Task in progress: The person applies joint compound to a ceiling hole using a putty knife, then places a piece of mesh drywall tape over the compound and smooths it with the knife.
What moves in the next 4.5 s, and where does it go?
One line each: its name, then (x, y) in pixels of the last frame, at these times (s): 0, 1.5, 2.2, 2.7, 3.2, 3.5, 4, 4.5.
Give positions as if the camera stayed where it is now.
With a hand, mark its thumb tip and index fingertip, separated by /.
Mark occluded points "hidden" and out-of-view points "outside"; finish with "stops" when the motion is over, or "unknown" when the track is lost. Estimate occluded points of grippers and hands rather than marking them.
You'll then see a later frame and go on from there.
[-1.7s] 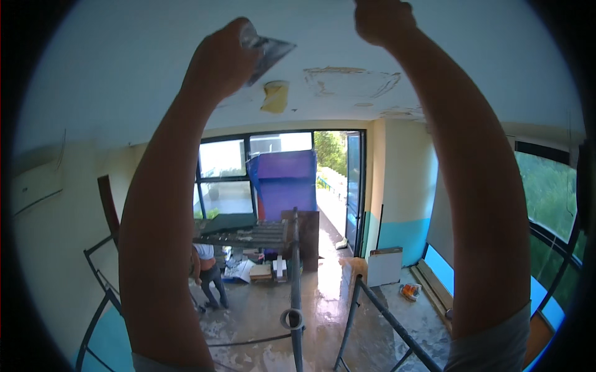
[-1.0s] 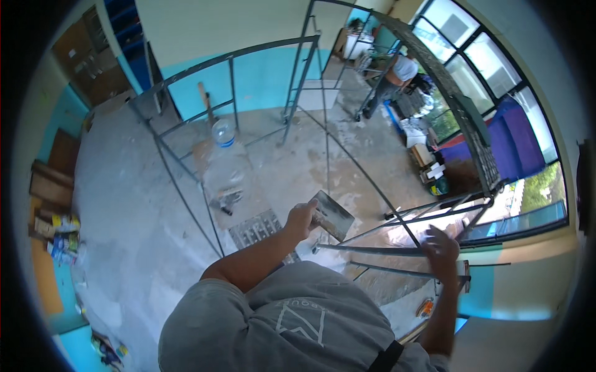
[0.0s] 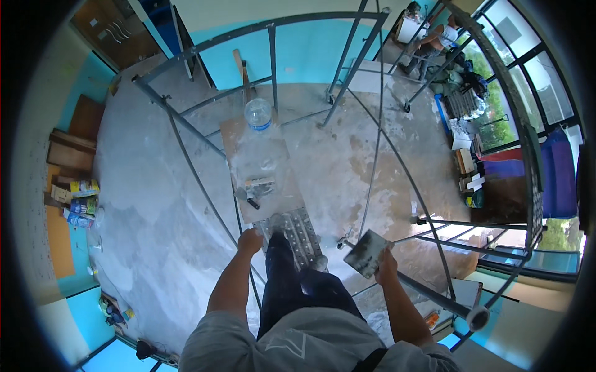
square steel scraper plate: (368, 253) (357, 210) (345, 204) (294, 161) (364, 164) (419, 185) (457, 225) (436, 258)
wide putty knife with wooden handle: (259, 188) (247, 171) (264, 171) (255, 154) (346, 147) (428, 180) (420, 201) (456, 228)
left hand: (264, 237)/(258, 235) (241, 172)/(236, 169) (256, 172)/(255, 169) (249, 165)/(243, 154) (310, 180)/(317, 163) (358, 195)/(374, 178) (367, 189)/(395, 170) (461, 191)/(459, 200)
right hand: (387, 247)/(377, 245) (365, 205)/(363, 205) (353, 200)/(350, 201) (309, 155)/(302, 157) (382, 160)/(364, 157) (446, 184)/(425, 171) (483, 230)/(469, 214) (455, 255)/(448, 242)

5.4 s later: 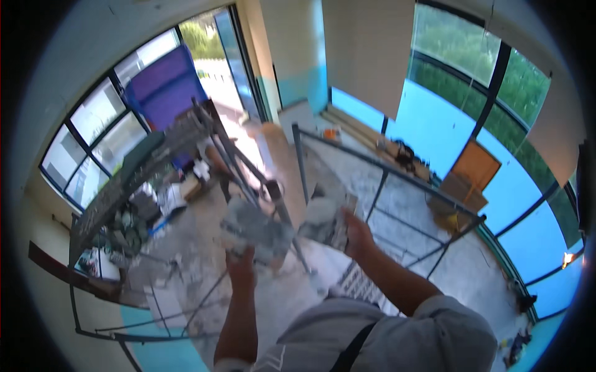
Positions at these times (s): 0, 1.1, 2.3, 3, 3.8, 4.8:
square steel scraper plate: (326, 219) (397, 201) (410, 178) (399, 176) (414, 172) (413, 174)
wide putty knife with wooden handle: (255, 233) (334, 218) (386, 166) (317, 13) hidden hidden
left hand: (251, 247)/(241, 238) (329, 221)/(320, 214) (379, 168)/(372, 158) (317, 23)/(307, 16) unknown
right hand: (342, 210)/(329, 211) (410, 196)/(400, 200) (419, 179)/(415, 176) (413, 172)/(402, 169) (429, 171)/(416, 169) (431, 172)/(417, 166)

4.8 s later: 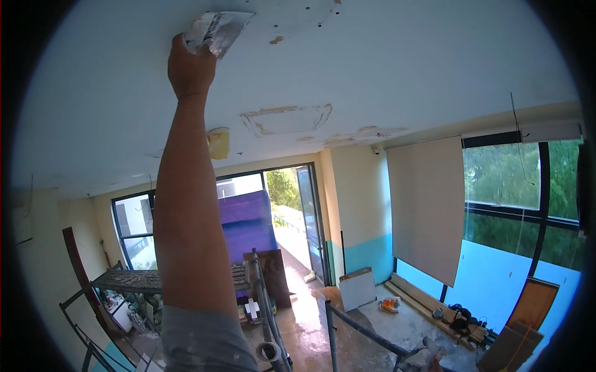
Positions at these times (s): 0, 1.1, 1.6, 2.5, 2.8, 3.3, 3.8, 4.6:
square steel scraper plate: (417, 359) (416, 356) (397, 357) (401, 359) (399, 357) (390, 368) (385, 351) (410, 352)
wide putty knife with wooden handle: (220, 32) (148, 45) (215, 14) (149, 30) (188, 38) outside (340, 334) (355, 352)
left hand: (207, 42)/(184, 34) (153, 51)/(126, 60) (192, 26)/(190, 10) (148, 36)/(116, 45) (170, 42)/(158, 27) (148, 13)/outside (340, 318)/(339, 324) (354, 348)/(348, 342)
right hand: (435, 357)/(428, 349) (428, 353)/(417, 346) (414, 356)/(402, 355) (417, 357)/(410, 363) (417, 353)/(406, 356) (406, 364)/(394, 364) (400, 343)/(387, 346) (423, 347)/(419, 347)

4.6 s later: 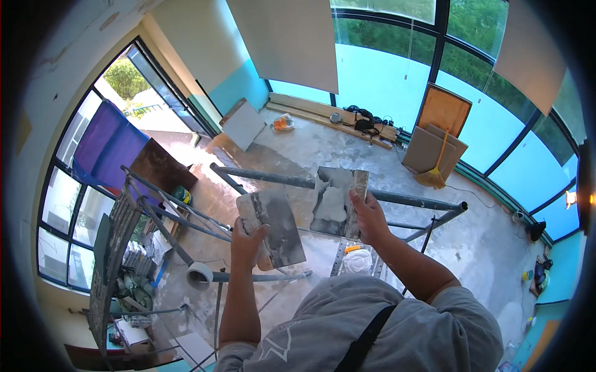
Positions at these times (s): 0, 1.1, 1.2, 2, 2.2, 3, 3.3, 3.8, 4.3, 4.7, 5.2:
square steel scraper plate: (338, 202) (330, 191) (331, 180) (336, 189) (338, 185) (333, 187) stops
wide putty knife with wooden handle: (272, 229) (103, 156) (25, 154) hidden hidden hidden hidden hidden hidden hidden hidden
left hand: (267, 227)/(257, 218) (106, 177)/(75, 194) unknown
right hand: (351, 192)/(345, 189) (341, 177)/(336, 180) (343, 169)/(338, 171) (344, 176)/(339, 182) stops

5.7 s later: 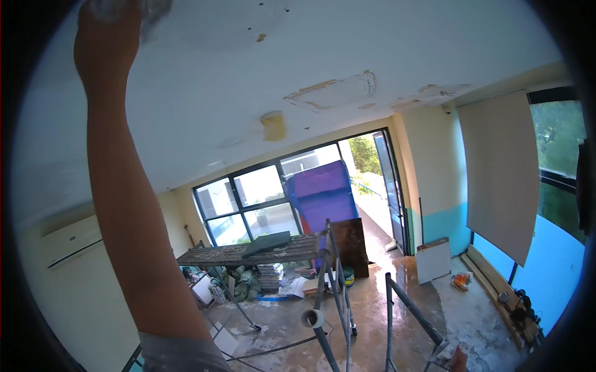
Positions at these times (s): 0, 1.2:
square steel scraper plate: (443, 356) (472, 367)
wide putty knife with wooden handle: (138, 11) (419, 356)
left hand: (141, 3)/(102, 5) (426, 348)/(426, 341)
right hand: (461, 348)/(454, 351) outside/(482, 369)

